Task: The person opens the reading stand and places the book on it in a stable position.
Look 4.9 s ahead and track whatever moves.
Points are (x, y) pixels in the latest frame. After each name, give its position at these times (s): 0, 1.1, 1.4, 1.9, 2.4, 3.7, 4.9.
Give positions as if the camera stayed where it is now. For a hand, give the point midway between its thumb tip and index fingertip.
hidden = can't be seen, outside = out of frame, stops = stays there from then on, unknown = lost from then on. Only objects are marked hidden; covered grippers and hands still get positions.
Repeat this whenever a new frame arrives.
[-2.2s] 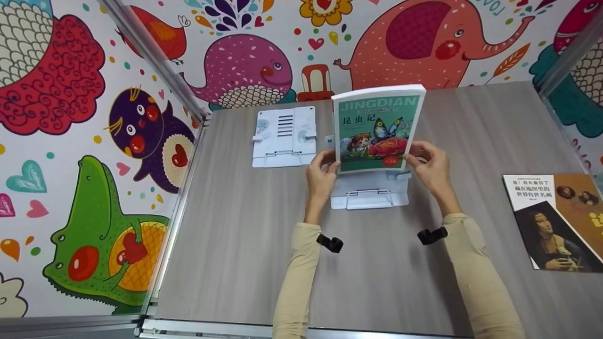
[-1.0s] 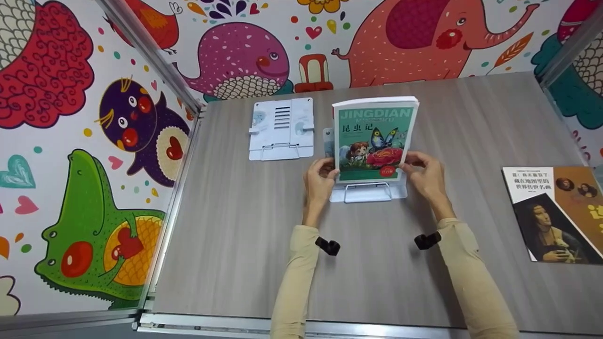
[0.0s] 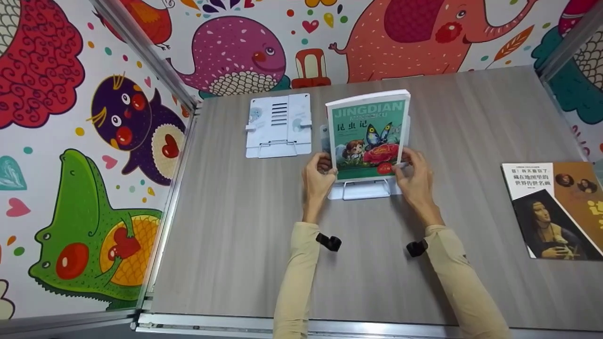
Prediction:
green paperback book: (367, 137) (366, 136) (365, 137) (365, 137) (369, 147) (366, 148) (388, 128)
pale blue folding reading stand: (365, 186) (363, 188) (362, 189) (363, 189) (365, 193) (364, 193) (384, 175)
left hand: (331, 168) (331, 167) (330, 167) (330, 167) (332, 171) (321, 181) (348, 175)
right hand: (398, 162) (385, 183) (385, 184) (385, 185) (395, 170) (406, 167) (409, 171)

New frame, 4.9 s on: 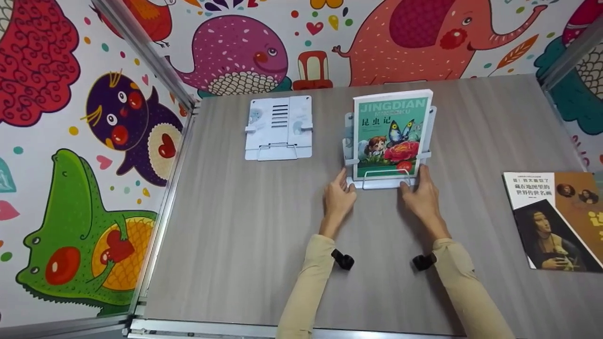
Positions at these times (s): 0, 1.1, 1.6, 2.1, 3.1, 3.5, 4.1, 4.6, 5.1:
green paperback book: (391, 135) (415, 105) stops
pale blue folding reading stand: (385, 182) (406, 151) stops
pale blue folding reading stand: (279, 127) (279, 127) (279, 127) (279, 127) (280, 129) (290, 142) (308, 163) (323, 174) (339, 186)
left hand: (349, 180) (373, 151) (345, 160) (252, 166) (251, 159) (255, 171) (273, 190) (288, 201) (302, 213)
right hand: (411, 178) (433, 150) (416, 162) (329, 163) (309, 161) (324, 165) (348, 178) (364, 191) (380, 206)

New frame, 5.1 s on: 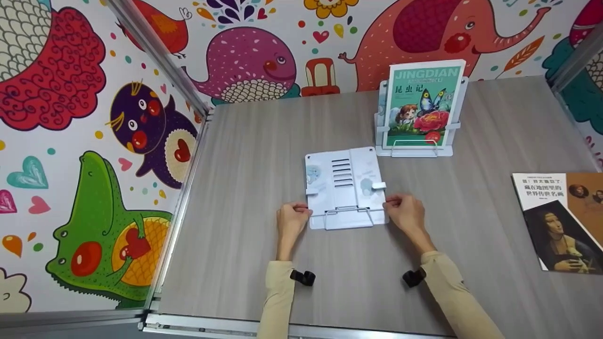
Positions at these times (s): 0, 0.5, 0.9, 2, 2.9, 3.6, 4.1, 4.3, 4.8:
pale blue folding reading stand: (345, 187) (360, 198) stops
left hand: (309, 214) (323, 224) (321, 221) (323, 182) (323, 182) (323, 183) stops
right hand: (386, 207) (404, 220) (408, 222) (390, 231) (389, 232) (390, 234) (389, 235) (389, 235) (410, 200)

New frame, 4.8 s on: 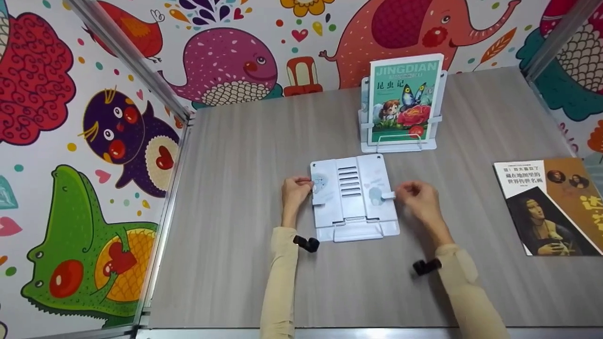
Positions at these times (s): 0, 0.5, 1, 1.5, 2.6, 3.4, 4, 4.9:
pale blue folding reading stand: (352, 198) (352, 196) (351, 185) (352, 185) (355, 199) (362, 201) stops
left hand: (311, 187) (312, 187) (307, 180) (308, 182) (307, 205) (320, 180) (334, 160) (350, 202)
right hand: (398, 195) (390, 183) (393, 174) (397, 175) (405, 194) (406, 223) (383, 230) (370, 231)

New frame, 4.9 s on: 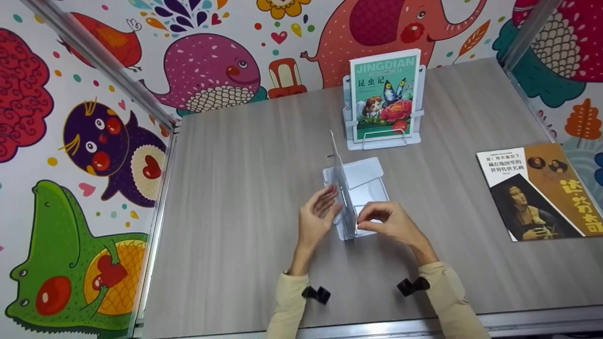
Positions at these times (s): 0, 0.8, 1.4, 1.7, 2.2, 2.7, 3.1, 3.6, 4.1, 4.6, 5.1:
pale blue folding reading stand: (347, 195) (347, 189) (344, 189) (344, 191) (345, 190) (352, 187) (359, 185) stops
left hand: (337, 200) (353, 212) (347, 214) (347, 215) (346, 214) (357, 211) (369, 210) (377, 210) (380, 211) (372, 211) (372, 212)
right hand: (358, 228) (354, 206) (362, 205) (364, 206) (366, 204) (369, 201) (374, 198) (378, 199) (381, 200) (373, 202) (374, 202)

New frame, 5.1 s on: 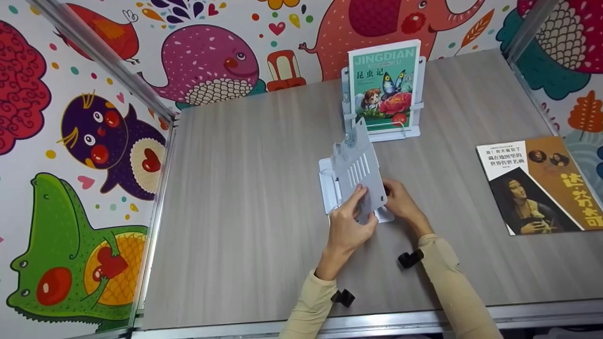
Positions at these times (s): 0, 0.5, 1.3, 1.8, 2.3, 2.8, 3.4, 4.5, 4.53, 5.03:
pale blue folding reading stand: (358, 177) (359, 177) (359, 178) (360, 178) (360, 179) (353, 175) (347, 177) (341, 173) (340, 172) (339, 167)
left hand: (369, 205) (369, 206) (337, 154) (347, 139) (344, 141) (327, 146) (315, 154) (299, 173) stops
right hand: (372, 196) (375, 195) (393, 200) (374, 214) (369, 215) (380, 208) (384, 200) (385, 167) (385, 166) (381, 155)

